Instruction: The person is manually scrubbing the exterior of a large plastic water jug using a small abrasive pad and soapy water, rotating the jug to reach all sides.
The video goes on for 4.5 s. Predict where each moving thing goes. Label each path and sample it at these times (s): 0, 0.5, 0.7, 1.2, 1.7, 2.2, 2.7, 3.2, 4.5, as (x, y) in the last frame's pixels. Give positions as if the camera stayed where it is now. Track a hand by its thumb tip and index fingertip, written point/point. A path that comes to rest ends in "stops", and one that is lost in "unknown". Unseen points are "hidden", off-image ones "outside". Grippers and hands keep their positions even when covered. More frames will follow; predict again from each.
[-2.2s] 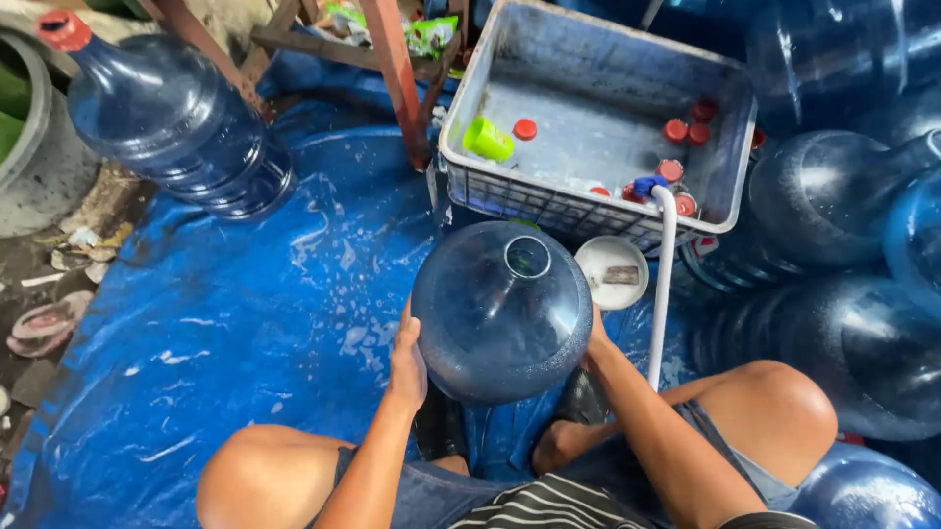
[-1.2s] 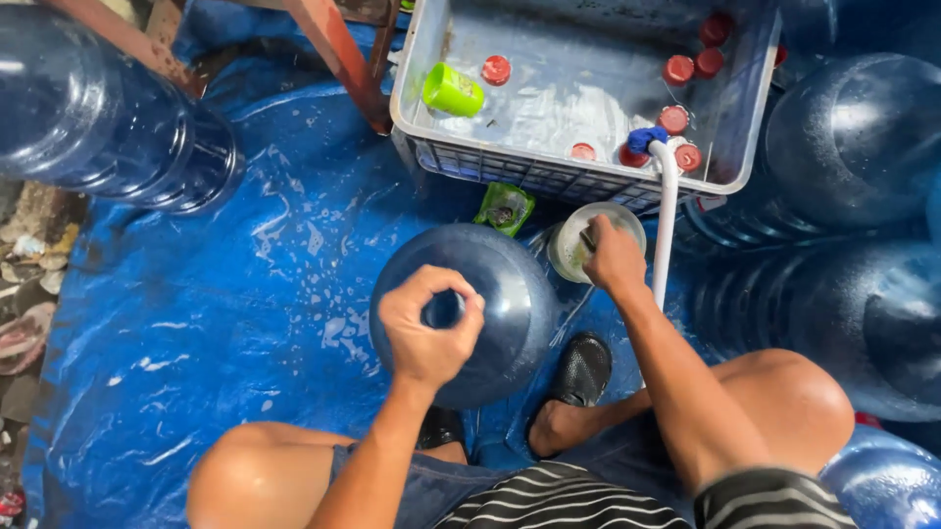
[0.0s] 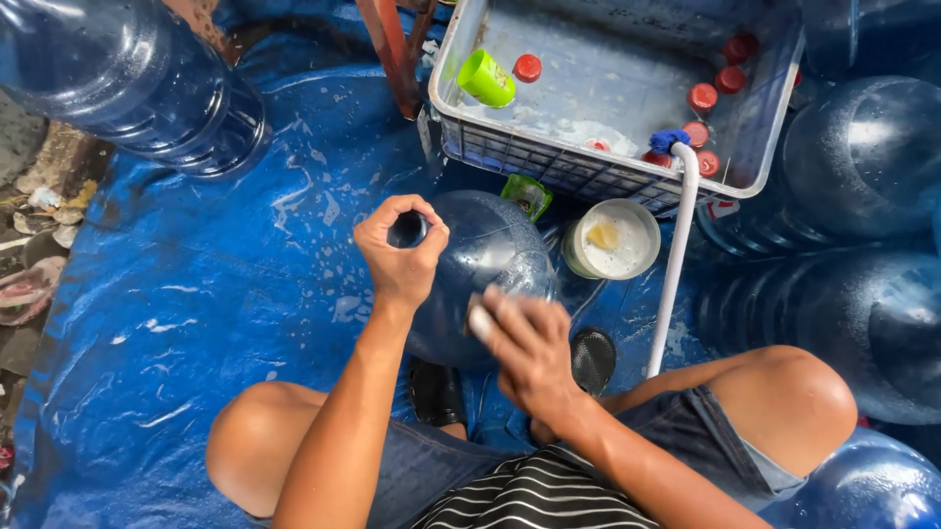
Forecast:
large blue plastic water jug: (470, 276) (462, 286) (460, 296) (444, 295) (449, 295) (450, 295) (450, 303) (452, 310) (451, 295)
small brown abrasive pad: (478, 313) (478, 349) (528, 278) (480, 282) (447, 335) (447, 348) (494, 261) (466, 246) (404, 368)
left hand: (441, 223)/(433, 221) (432, 234)/(423, 231) (437, 255)/(422, 250) (419, 249)/(399, 240) (420, 253)/(403, 246) (422, 256)/(414, 251) (445, 270)/(437, 267) (446, 281)/(436, 277) (431, 257)/(422, 252)
right hand: (512, 348)/(483, 313) (508, 375)/(475, 351) (552, 309)/(527, 272) (510, 305)/(479, 272) (496, 353)/(443, 325) (492, 363)/(456, 339) (510, 315)/(509, 248) (504, 302)/(478, 238) (470, 368)/(410, 368)

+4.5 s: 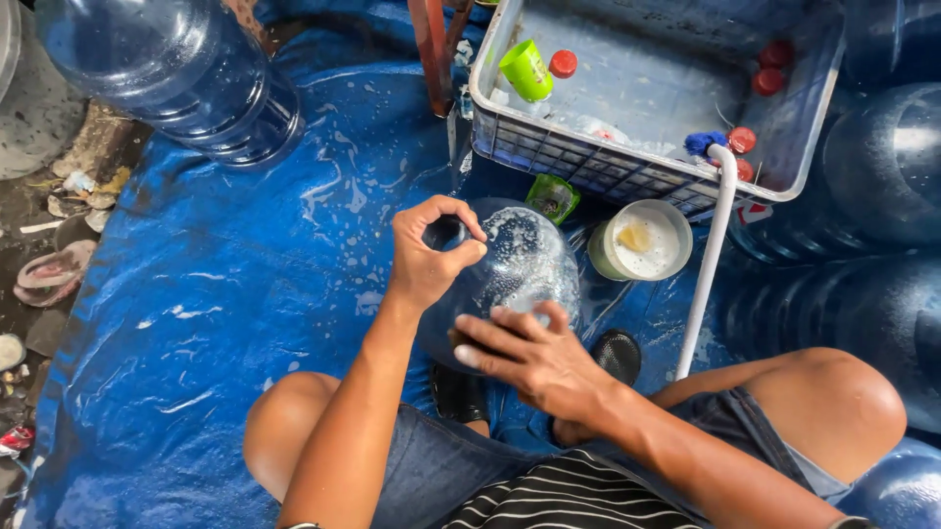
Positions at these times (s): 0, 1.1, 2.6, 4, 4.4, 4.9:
large blue plastic water jug: (493, 284) (480, 282) (479, 295) (491, 301) (495, 305) (488, 288)
small brown abrasive pad: (465, 345) (522, 285) (545, 262) (569, 284) (540, 254) (543, 290)
left hand: (483, 241)/(477, 235) (472, 241)/(456, 226) (428, 261)/(411, 230) (444, 266)/(442, 258) (444, 267)/(442, 258) (449, 205)/(434, 188)
right hand: (514, 356)/(457, 352) (538, 315)/(519, 302) (562, 293)/(546, 270) (594, 319)/(565, 292) (582, 285)/(536, 259) (558, 325)/(543, 299)

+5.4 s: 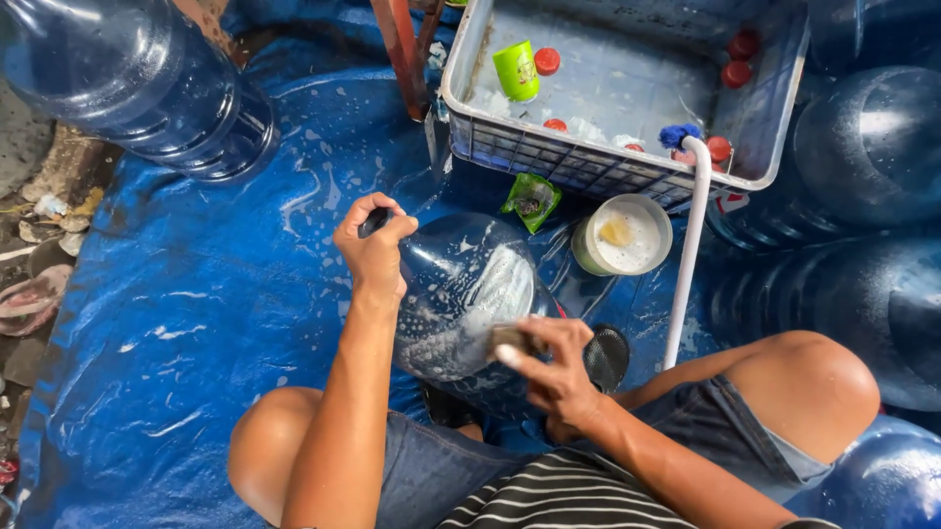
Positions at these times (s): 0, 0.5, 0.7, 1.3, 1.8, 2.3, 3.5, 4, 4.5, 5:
large blue plastic water jug: (468, 301) (471, 284) (473, 284) (474, 296) (473, 302) (480, 298) (467, 284) (464, 291) (458, 292) (451, 288)
small brown abrasive pad: (509, 344) (541, 309) (484, 289) (520, 248) (483, 331) (498, 220) (506, 290) (503, 330) (498, 308) (528, 268)
left hand: (418, 220)/(397, 208) (432, 233)/(405, 218) (444, 232)/(417, 217) (460, 251)/(439, 236) (461, 263)/(449, 251) (472, 236)/(452, 232) (438, 211)/(421, 194) (417, 215)/(404, 204) (419, 218)/(408, 208) (402, 217)/(389, 206)
right hand: (527, 366)/(503, 357) (552, 344)/(539, 313) (528, 316)/(475, 300) (560, 282)/(511, 252) (528, 373)/(473, 336) (508, 266)/(499, 214) (529, 316)/(501, 304) (539, 354)/(504, 343) (542, 338)/(502, 317) (544, 300)/(524, 279)

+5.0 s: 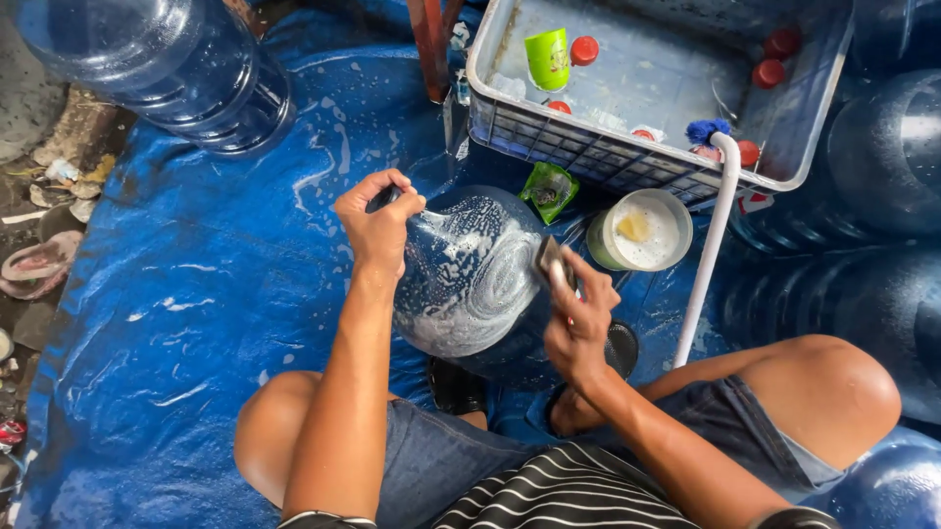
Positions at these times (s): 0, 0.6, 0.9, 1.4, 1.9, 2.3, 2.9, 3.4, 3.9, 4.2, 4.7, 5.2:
large blue plastic water jug: (470, 276) (479, 277) (477, 275) (479, 276) (497, 271) (496, 274) (486, 277) (493, 286) (495, 295) (499, 302) (502, 303) (517, 296)
small brown abrasive pad: (551, 260) (480, 340) (504, 292) (516, 265) (493, 314) (478, 335) (569, 260) (553, 244) (502, 312) (533, 260) (514, 271) (536, 226)
left hand: (424, 201)/(412, 189) (418, 195)/(404, 183) (399, 191)/(386, 182) (436, 219)/(411, 208) (444, 235)/(418, 222) (445, 241)/(420, 227) (426, 244)/(400, 228) (439, 251)/(415, 235) (451, 273)/(432, 253) (461, 284)/(443, 264) (484, 287)/(474, 266) (512, 259)/(524, 222)
right hand: (565, 293)/(547, 271) (509, 362)/(484, 355) (519, 318)/(498, 304) (556, 305)/(515, 278) (541, 343)/(486, 330) (528, 352)/(475, 344) (587, 294)/(568, 269) (585, 279)/(554, 248) (561, 330)/(500, 322) (577, 297)/(530, 268) (541, 316)/(506, 274) (531, 265)/(530, 222)

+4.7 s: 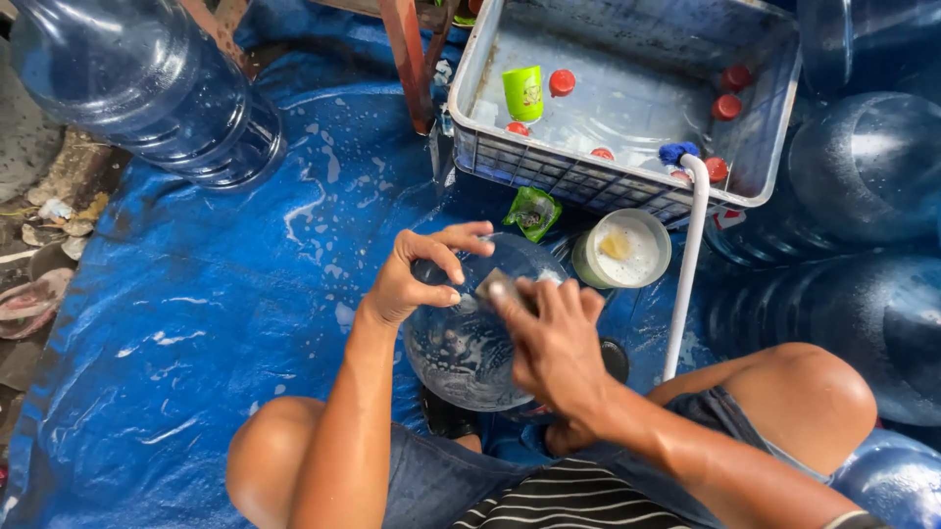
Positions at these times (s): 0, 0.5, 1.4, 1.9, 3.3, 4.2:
large blue plastic water jug: (485, 320) (499, 314) (472, 297) (465, 298) (456, 308) (465, 313)
small brown abrasive pad: (497, 289) (516, 246) (532, 256) (475, 310) (531, 303) (505, 292)
left hand: (468, 305)/(457, 286) (493, 278)/(503, 242) (429, 222)/(420, 199) (405, 218)/(402, 200) (402, 229)/(395, 213) (430, 245)/(420, 237)
right hand: (525, 332)/(489, 292) (513, 283)/(511, 243) (563, 294)/(533, 252) (512, 341)/(475, 316) (543, 333)/(533, 308) (549, 322)/(509, 296)

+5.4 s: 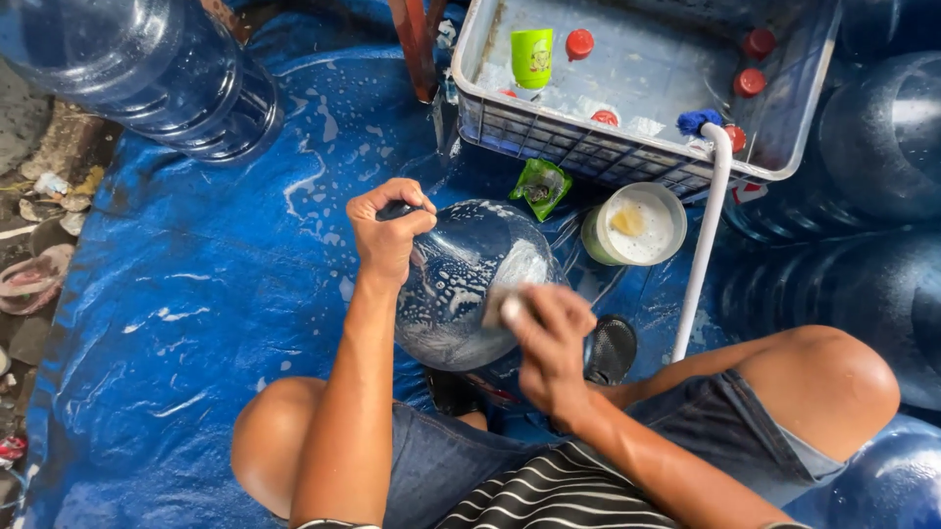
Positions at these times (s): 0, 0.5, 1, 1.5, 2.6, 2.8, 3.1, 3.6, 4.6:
large blue plastic water jug: (473, 289) (475, 295) (476, 298) (492, 304) (529, 292) (526, 293) (519, 299) (517, 299) (502, 311)
small brown abrasive pad: (503, 307) (530, 332) (542, 314) (594, 234) (549, 273) (588, 278) (563, 241) (527, 283) (519, 222)
left hand: (437, 221)/(417, 212) (431, 224)/(408, 214) (426, 224)/(404, 213) (442, 236)/(415, 224) (524, 219)/(515, 229) (511, 225)/(509, 233) (517, 237)/(507, 249) (507, 234)/(496, 247) (507, 263)/(513, 245)
right hand: (531, 334)/(501, 309) (546, 359)/(529, 336) (560, 333)/(540, 313) (621, 269)/(595, 234) (546, 312)/(552, 263) (583, 320)/(588, 274) (569, 273)/(573, 233) (535, 319)/(530, 281) (551, 269)/(524, 217)

